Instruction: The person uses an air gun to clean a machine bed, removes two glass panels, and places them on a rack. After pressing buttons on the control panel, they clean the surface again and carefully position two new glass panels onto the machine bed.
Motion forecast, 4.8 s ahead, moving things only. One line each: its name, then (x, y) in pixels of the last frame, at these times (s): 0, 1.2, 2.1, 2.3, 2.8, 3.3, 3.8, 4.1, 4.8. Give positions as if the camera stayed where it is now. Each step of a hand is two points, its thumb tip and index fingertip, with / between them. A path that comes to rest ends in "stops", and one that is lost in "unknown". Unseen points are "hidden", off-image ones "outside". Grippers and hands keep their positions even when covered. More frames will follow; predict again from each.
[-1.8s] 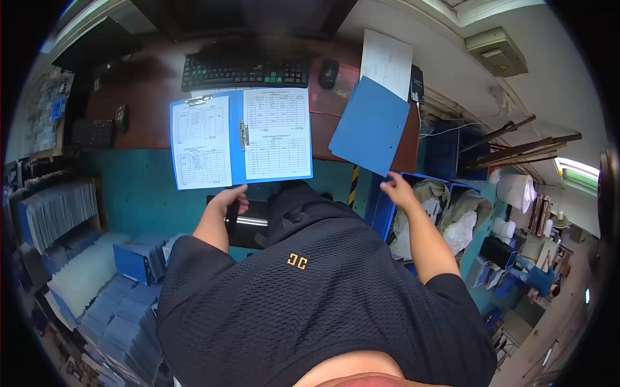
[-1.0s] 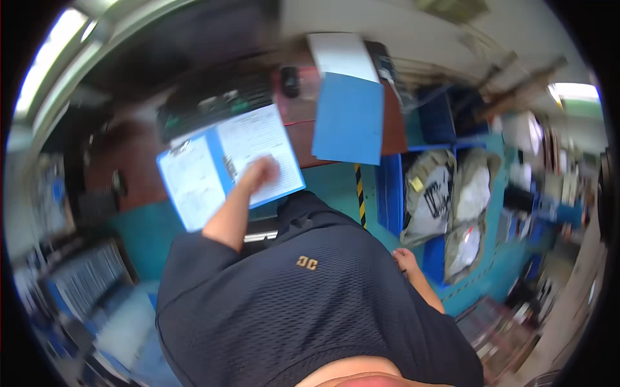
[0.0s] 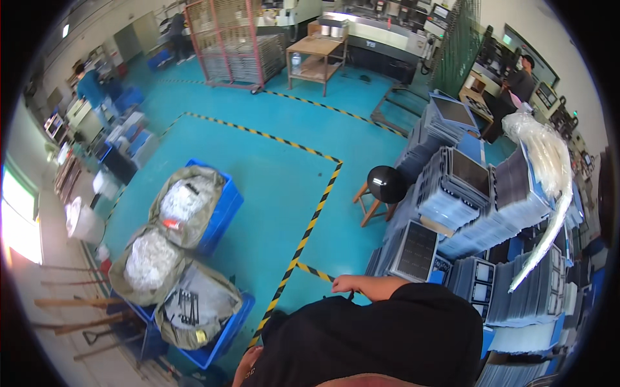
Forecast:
orange air gun: hidden hidden (390, 24) (390, 24) (390, 24) (390, 24) (377, 13) (369, 17) (384, 28)
left hand: (260, 350)/(263, 347) (289, 118)/(290, 121) (329, 62)/(328, 65) (337, 61)/(336, 64) (341, 47)/(341, 49) (355, 36)/(354, 39) (345, 18)/(345, 19) (348, 20)/(348, 20) (356, 25)/(356, 26)
right hand: (331, 292)/(333, 290) (367, 132)/(368, 134) (374, 94)/(373, 96) (384, 72)/(385, 74) (380, 61)/(377, 65) (392, 28)/(397, 28) (378, 15)/(380, 16) (371, 19)/(373, 21) (383, 31)/(385, 33)

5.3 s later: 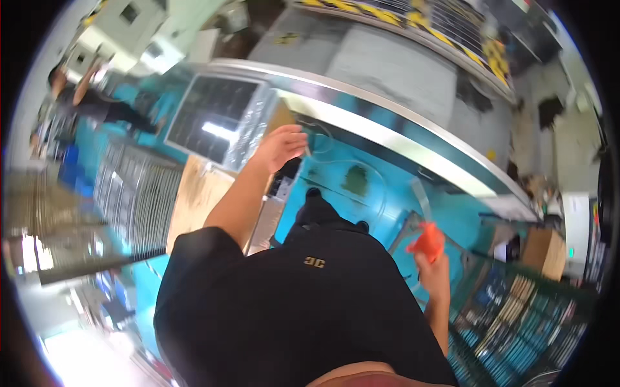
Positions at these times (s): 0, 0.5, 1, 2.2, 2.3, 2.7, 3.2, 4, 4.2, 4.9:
orange air gun: (428, 242) (302, 168) outside (444, 58) (452, 63) (512, 121) (460, 99) (481, 110) (469, 136) (463, 69)
left hand: (292, 134)/(297, 128) (201, 127)/(201, 121) (199, 138)/(194, 127) (247, 130)/(252, 118) (251, 131)/(257, 119) (290, 155)/(297, 148) (289, 182)/(288, 186) (292, 164)/(292, 167) (295, 159)/(296, 161) (293, 164)/(290, 167)
right hand: (419, 247)/(422, 238) (317, 185)/(338, 182) (318, 4)/(346, 2) (459, 82)/(469, 77) (465, 87)/(476, 82) (510, 140)/(517, 141) (456, 116)/(468, 117) (477, 125)/(485, 129) (462, 153)/(473, 158) (458, 85)/(468, 93)

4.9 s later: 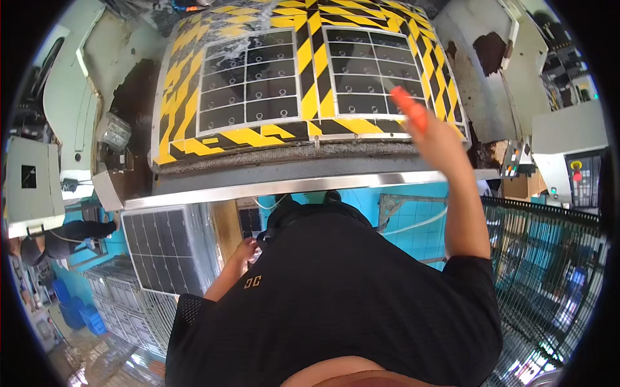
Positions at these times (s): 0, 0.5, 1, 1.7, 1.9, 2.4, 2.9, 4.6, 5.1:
orange air gun: (409, 107) (307, 115) (247, 87) (346, 113) (364, 112) (423, 128) (456, 167) (485, 165) (485, 165)
left hand: (260, 239)/(260, 243) (261, 247)/(263, 249) (263, 248)/(264, 249) (265, 242)/(267, 241) (265, 244)/(266, 242) (266, 242)/(269, 240) (261, 235)/(267, 233) (245, 180)/(256, 169) (194, 131)/(196, 130)
right hand: (405, 125)/(417, 121) (318, 127)/(332, 116) (257, 104)/(274, 95) (349, 132)/(361, 126) (364, 128)/(378, 125) (420, 141)/(429, 139) (450, 184)/(456, 182) (484, 108)/(484, 102) (419, 107)/(426, 105)

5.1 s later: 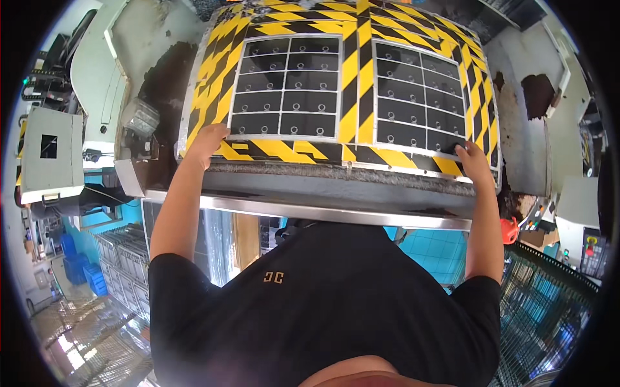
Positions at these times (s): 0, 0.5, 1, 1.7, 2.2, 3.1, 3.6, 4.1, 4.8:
glass panel with black grid: (286, 87) (286, 88) (286, 83) (299, 51) (307, 52) (305, 55) (307, 60) (308, 62) (307, 69)
glass panel with black grid: (422, 99) (425, 100) (425, 100) (432, 107) (438, 107) (437, 106) (452, 115) (462, 130) (452, 114)
left hand: (227, 131)/(229, 128) (227, 127)/(229, 127) (233, 90)/(240, 91) (229, 111)/(229, 80) (229, 121)/(230, 86) (229, 124)/(230, 90) (223, 128)/(233, 94) (223, 132)/(235, 97) (228, 135)/(237, 103)
right hand: (460, 147)/(467, 144) (467, 142)/(468, 149) (468, 141)/(469, 153) (471, 144)/(472, 150) (471, 133)/(471, 146) (473, 128)/(469, 122) (471, 131)/(466, 126) (470, 131)/(465, 125) (466, 132)/(461, 126)

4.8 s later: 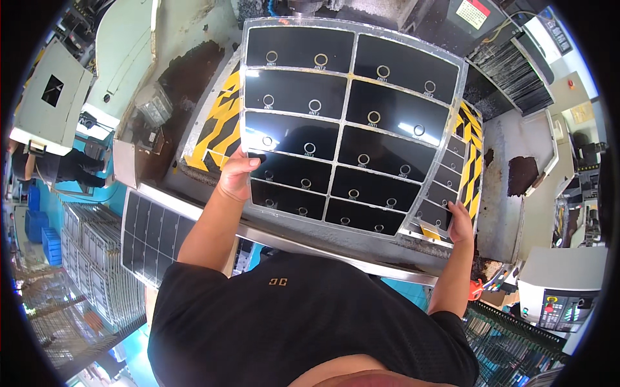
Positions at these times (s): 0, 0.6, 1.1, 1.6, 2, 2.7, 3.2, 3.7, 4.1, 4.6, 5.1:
glass panel with black grid: (343, 123) (343, 124) (338, 129) (320, 127) (313, 129) (312, 122) (302, 99) (302, 120) (285, 116) (300, 145) (316, 161)
glass panel with black grid: (445, 186) (446, 180) (451, 186) (462, 190) (464, 189) (462, 184) (459, 185) (458, 189) (461, 192) (451, 202) (450, 203)
left hand: (257, 163)/(269, 132) (260, 165)/(268, 132) (259, 169)/(269, 136) (247, 168)/(257, 134) (240, 167)/(253, 132) (239, 162)/(251, 134) (233, 145)/(242, 123) (241, 135)/(251, 120) (215, 141)/(238, 123) (288, 199)/(309, 177) (322, 210)/(333, 186)
right hand: (451, 202)/(448, 196) (459, 202)/(456, 193) (475, 225)/(474, 214) (480, 241)/(481, 228) (481, 243)/(482, 231) (480, 239)/(481, 226) (477, 238)/(478, 226) (477, 244)/(478, 230) (478, 245)/(477, 232) (470, 248)/(470, 235) (470, 247)/(469, 236)

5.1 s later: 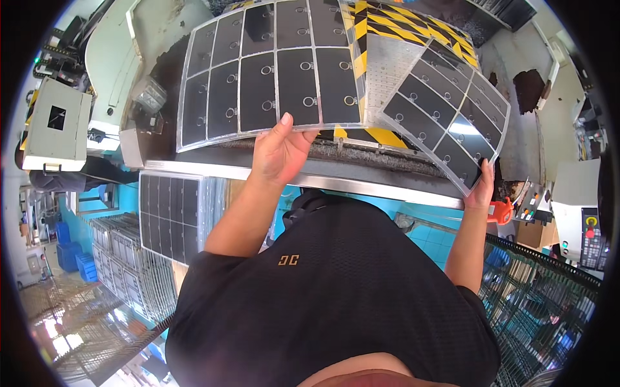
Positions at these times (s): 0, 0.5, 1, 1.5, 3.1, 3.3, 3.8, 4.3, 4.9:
glass panel with black grid: (269, 70) (272, 65) (285, 59) (282, 59) (283, 54) (254, 54) (232, 70) (225, 81) (235, 80)
glass panel with black grid: (451, 114) (455, 115) (456, 115) hidden (460, 121) (452, 117) (448, 90) (439, 92) (434, 91)
left hand: (287, 113)/(295, 91) (318, 101)/(329, 90) (352, 104)/(361, 91) (346, 105)/(356, 91) (334, 109)/(344, 114) (232, 111)/(239, 111) (192, 130)/(210, 102) (190, 150)/(204, 117) (197, 147)/(213, 113)

